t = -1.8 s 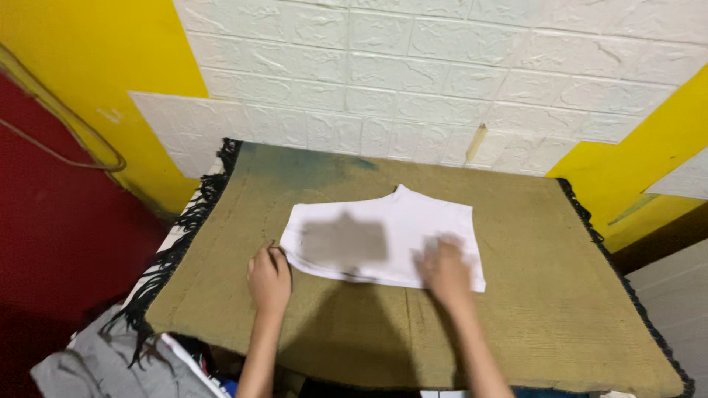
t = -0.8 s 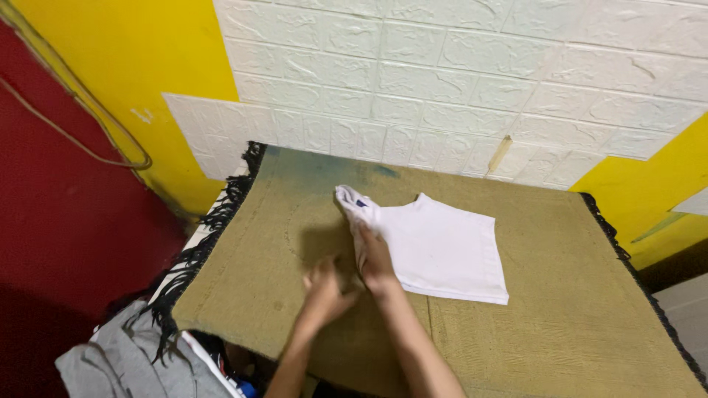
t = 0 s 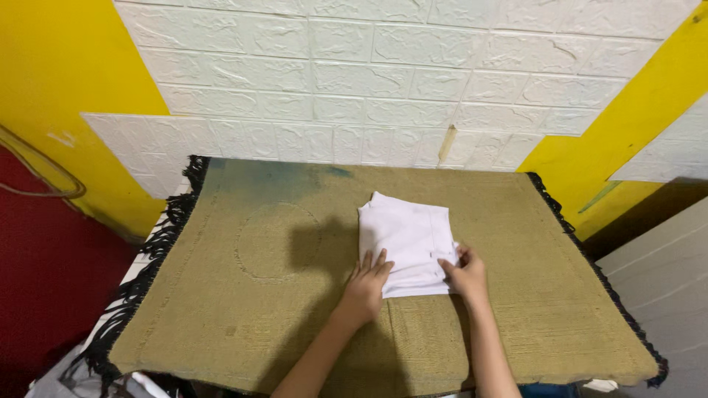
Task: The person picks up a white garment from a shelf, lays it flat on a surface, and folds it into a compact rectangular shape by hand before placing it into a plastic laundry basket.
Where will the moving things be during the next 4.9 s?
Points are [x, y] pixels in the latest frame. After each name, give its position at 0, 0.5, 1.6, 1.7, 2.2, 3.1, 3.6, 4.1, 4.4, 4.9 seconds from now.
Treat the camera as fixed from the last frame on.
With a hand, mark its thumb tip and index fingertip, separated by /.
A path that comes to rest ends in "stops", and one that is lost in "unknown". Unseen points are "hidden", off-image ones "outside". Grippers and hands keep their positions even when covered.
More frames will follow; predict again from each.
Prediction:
white shorts: [406, 245] [410, 249] [378, 251] stops
left hand: [373, 283]/[391, 260] [385, 255]/[377, 243] [336, 256]/[316, 240] [340, 277]/[313, 250] [346, 268]/[360, 250] [374, 253]/[373, 229] [370, 241]/[356, 212] [376, 237]/[368, 213] [370, 237]/[368, 214] [348, 237]/[336, 215]
right hand: [441, 262]/[454, 250] [448, 261]/[468, 261] [419, 237]/[424, 215] [415, 221]/[420, 196] [379, 262]/[375, 241] [394, 258]/[401, 233] [378, 265]/[398, 232] [384, 254]/[398, 224] [374, 238]/[386, 212] [413, 239]/[426, 224]

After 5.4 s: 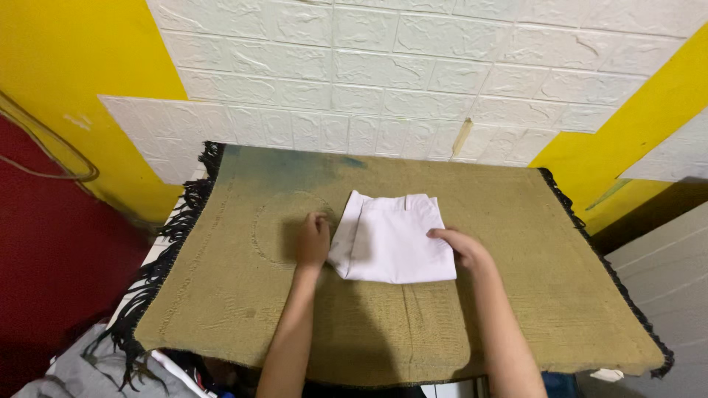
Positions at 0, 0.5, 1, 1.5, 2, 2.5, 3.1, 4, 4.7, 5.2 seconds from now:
white shorts: [394, 239] [499, 231] [396, 241] [395, 243] [387, 244] stops
left hand: [324, 217]/[326, 216] [333, 223]/[333, 220] [323, 215]/[331, 218] [352, 250]/[326, 245] [352, 261]/[346, 245] [385, 276]/[380, 248] [391, 285]/[384, 251] [404, 242]/[412, 215] [393, 250]/[387, 224] [318, 224]/[321, 227]
right hand: [428, 236]/[432, 235] [505, 197]/[509, 184] [345, 238]/[350, 226] [455, 263]/[458, 262] [423, 268]/[422, 248] [419, 224]/[426, 205] [426, 219]/[438, 204] [411, 232]/[422, 214] [411, 233]/[423, 214] [380, 237]/[388, 234]

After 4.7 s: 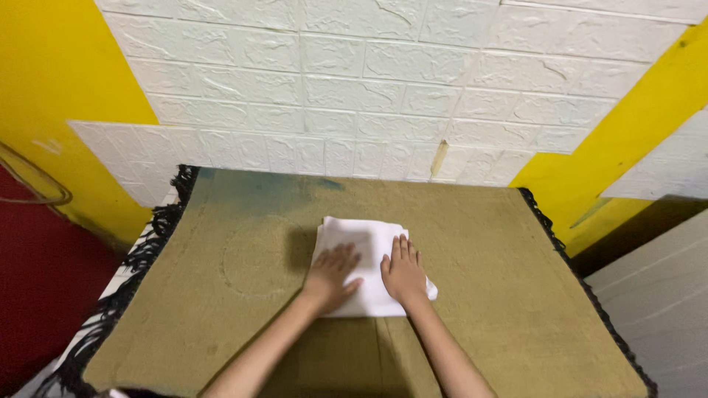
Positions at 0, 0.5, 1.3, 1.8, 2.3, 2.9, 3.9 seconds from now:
white shorts: [368, 268] [368, 268] [380, 267] [496, 325] outside outside outside
left hand: [364, 278]/[359, 251] [286, 252]/[292, 253] [303, 256]/[324, 257] [426, 288]/[458, 315] outside/[538, 376] outside outside
right hand: [386, 257]/[398, 237] [349, 265]/[358, 261] [366, 265]/[372, 255] [545, 327]/[527, 318] outside outside outside

